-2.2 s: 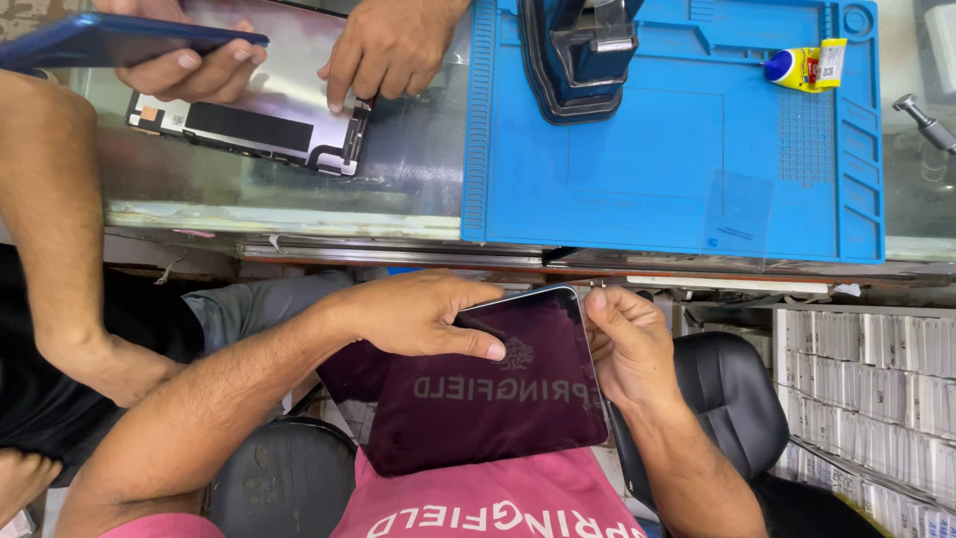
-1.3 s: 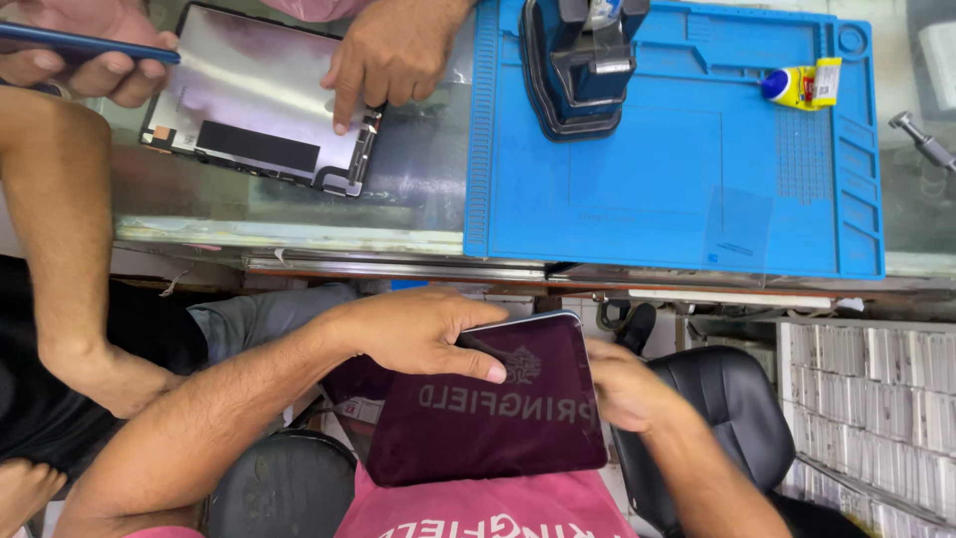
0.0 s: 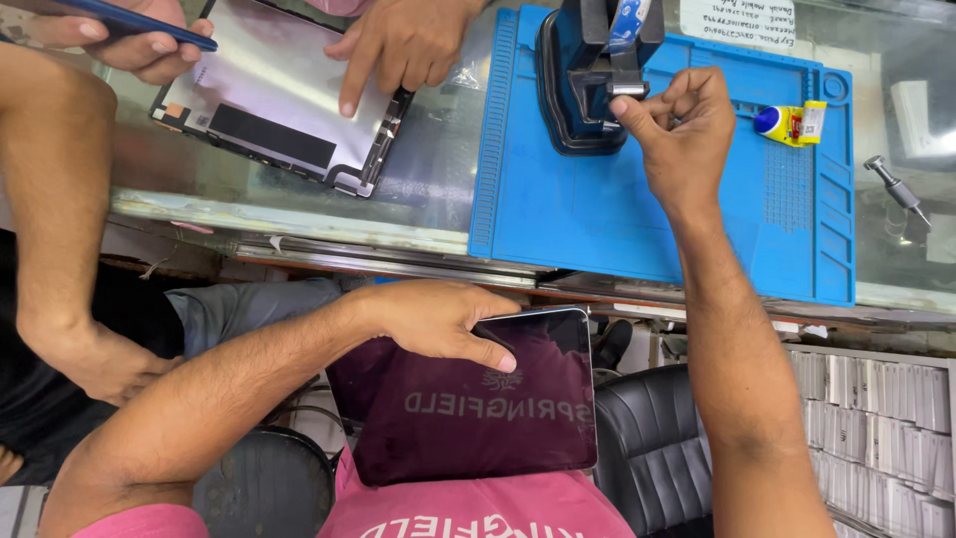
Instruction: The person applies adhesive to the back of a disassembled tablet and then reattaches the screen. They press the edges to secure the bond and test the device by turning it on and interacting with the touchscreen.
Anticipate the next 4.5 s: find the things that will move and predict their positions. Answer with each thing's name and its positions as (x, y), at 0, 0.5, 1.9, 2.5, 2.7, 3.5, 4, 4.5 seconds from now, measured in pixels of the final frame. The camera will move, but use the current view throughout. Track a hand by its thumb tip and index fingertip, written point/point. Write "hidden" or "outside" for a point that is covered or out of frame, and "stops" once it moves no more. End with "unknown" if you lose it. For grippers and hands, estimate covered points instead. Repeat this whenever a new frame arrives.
black glossy tablet: (468, 396) (469, 420) (488, 433) (506, 460) (509, 461) (518, 452) (523, 450) (529, 446)
clear tape strip: (626, 82) (599, 246) hidden (566, 313) (555, 316) (551, 297) (557, 298) (575, 310)
left hand: (507, 369)/(505, 328) (517, 392)/(506, 349) (484, 333)/(453, 317) (529, 362)/(498, 341) (542, 373)/(503, 339) (559, 368)/(508, 324) (576, 358)/(508, 327) (560, 311)/(526, 315)
right hand: (610, 85)/(666, 78) (633, 274)/(629, 239) (587, 422)/(573, 422) (587, 331)/(582, 278) (574, 330)/(563, 266) (570, 310)/(558, 255) (573, 314)/(561, 255) (643, 303)/(605, 230)

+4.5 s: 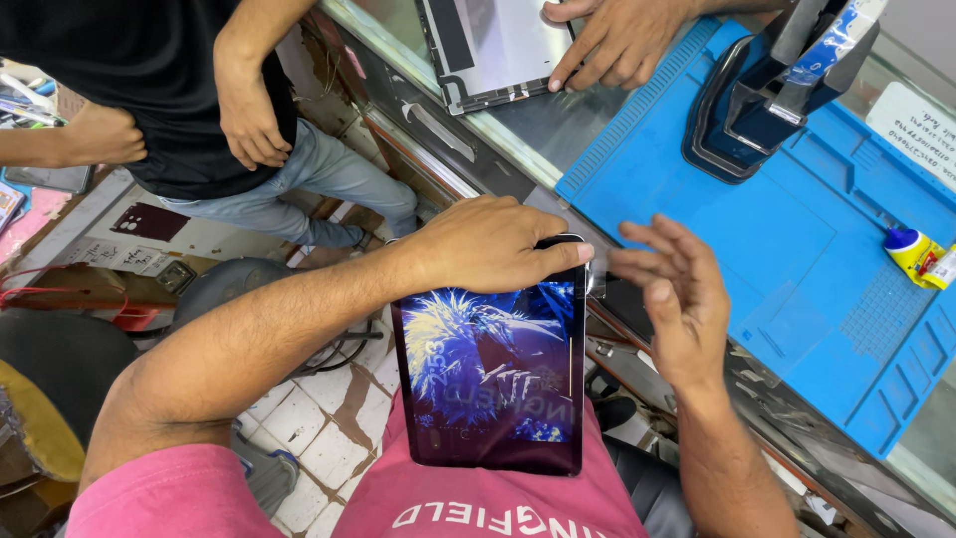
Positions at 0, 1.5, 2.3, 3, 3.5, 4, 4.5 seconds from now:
black glossy tablet: (490, 353) (502, 352) (514, 358) (512, 358) (510, 358) (521, 361) (545, 309)
clear tape strip: hidden hidden hidden (792, 114) (776, 135) (625, 292) hidden
left hand: (584, 255)/(553, 258) (598, 255)/(555, 251) (604, 273)/(574, 247) (599, 271)/(572, 246) (584, 297)/(587, 219) (586, 268)/(566, 117) (509, 294)/(502, 246)
right hand: (656, 285)/(663, 222) (588, 275)/(554, 291) (855, 82)/(842, 100) (791, 96)/(841, 96) (759, 142)/(803, 126) (606, 304)/(596, 285) (655, 289)/(636, 260)

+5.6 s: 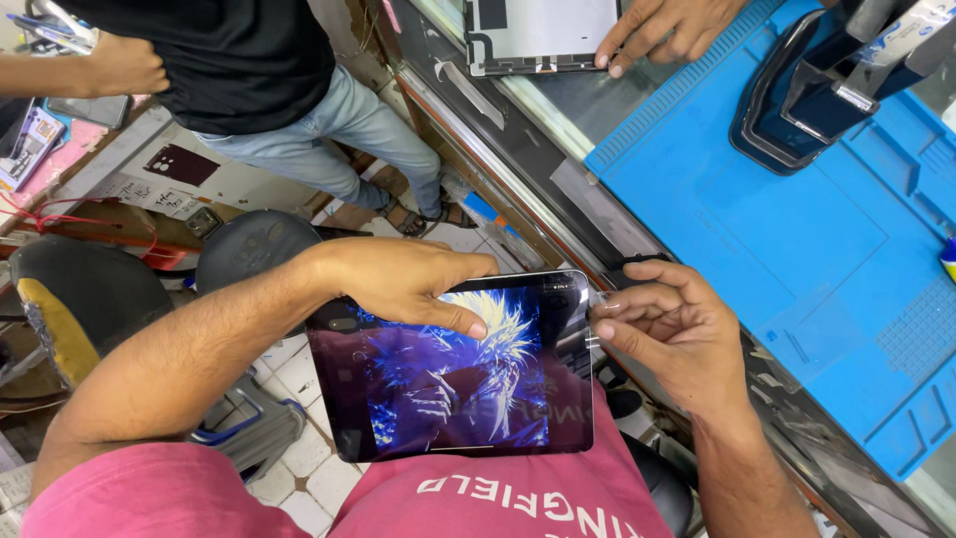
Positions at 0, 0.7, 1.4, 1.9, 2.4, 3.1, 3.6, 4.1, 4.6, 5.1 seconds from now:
black glossy tablet: (456, 368) (455, 365) (457, 372) (459, 368) (468, 369) (464, 368) (463, 366) (456, 358) (417, 329) (343, 305)
clear tape strip: (595, 317) (596, 314) (594, 326) (599, 339) hidden hidden hidden hidden hidden hidden
clear tape strip: hidden hidden hidden hidden hidden hidden hidden (860, 108) (606, 375) (479, 386)
left hand: (479, 337)/(484, 301) (480, 338)/(485, 300) (484, 343)/(486, 304) (479, 342)/(470, 299) (483, 349)/(483, 311) (485, 326)/(497, 299) (485, 324)/(494, 296) (474, 332)/(491, 289) (429, 299)/(450, 269) (358, 274)/(401, 246)
right hand: (608, 326)/(628, 268) (603, 330)/(624, 269) (583, 325)/(703, 206) (629, 316)/(595, 311) (587, 316)/(532, 321) (930, 71)/(916, 100) (907, 43)/outside (838, 86)/(920, 95) (624, 386)/(646, 347) (493, 410)/(512, 353)

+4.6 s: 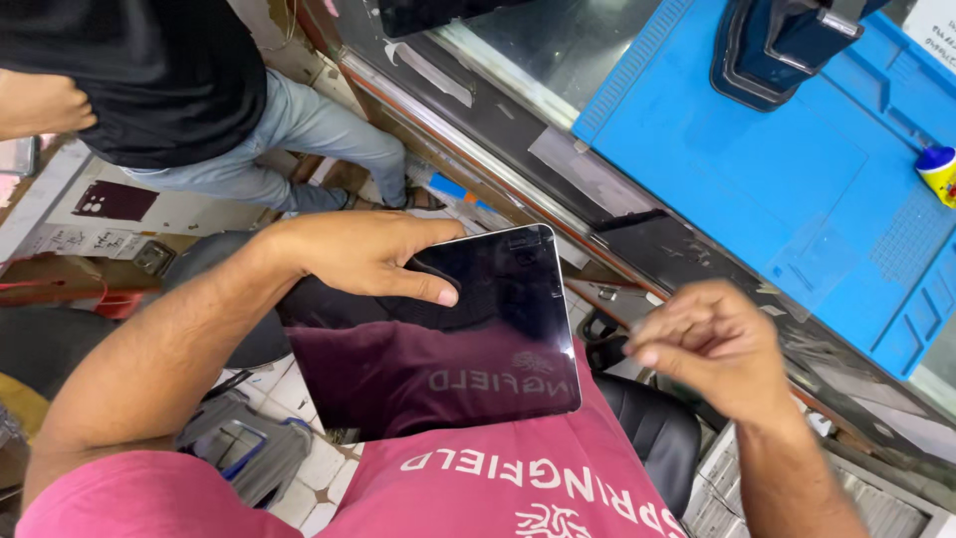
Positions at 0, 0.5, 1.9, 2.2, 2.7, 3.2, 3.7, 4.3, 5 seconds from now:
black glossy tablet: (436, 335) (352, 326) (343, 327) (346, 328) (360, 321) (389, 327) (454, 263) (557, 264) (548, 281)
clear tape strip: (633, 341) (508, 377) (482, 368) (502, 381) (507, 372) hidden hidden hidden hidden
left hand: (444, 302)/(454, 265) (364, 291)/(397, 251) (357, 301)/(379, 263) (354, 300)/(373, 265) (356, 293)/(367, 262) (347, 291)/(372, 253) (453, 220)/(477, 189) (566, 209)/(593, 177) (560, 237)/(577, 205)
right hand: (653, 348)/(669, 306) (527, 398)/(536, 338) (475, 364)/(547, 257) (499, 409)/(540, 316) (514, 363)/(506, 375) (475, 381)/(425, 361) (855, 79)/(864, 82) outside (792, 56)/(864, 38)

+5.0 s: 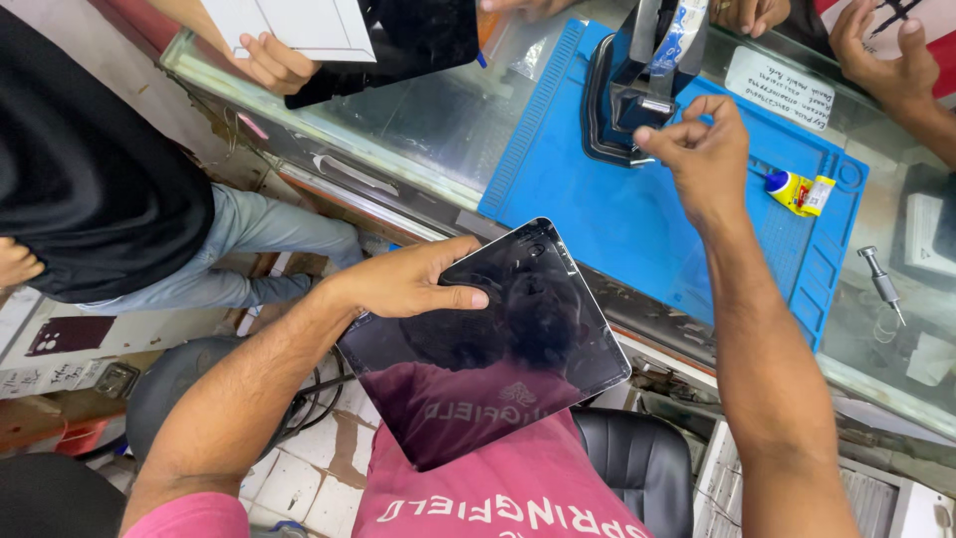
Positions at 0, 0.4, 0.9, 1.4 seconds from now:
black glossy tablet: (482, 344) (455, 365) stops
clear tape strip: (645, 152) (593, 332) (580, 333) (576, 339)
left hand: (482, 305)/(497, 273) (469, 333)/(483, 292) stops
right hand: (637, 129)/(683, 111) (614, 349)/(619, 309) (590, 350)/(595, 301) (585, 354)/(595, 296)

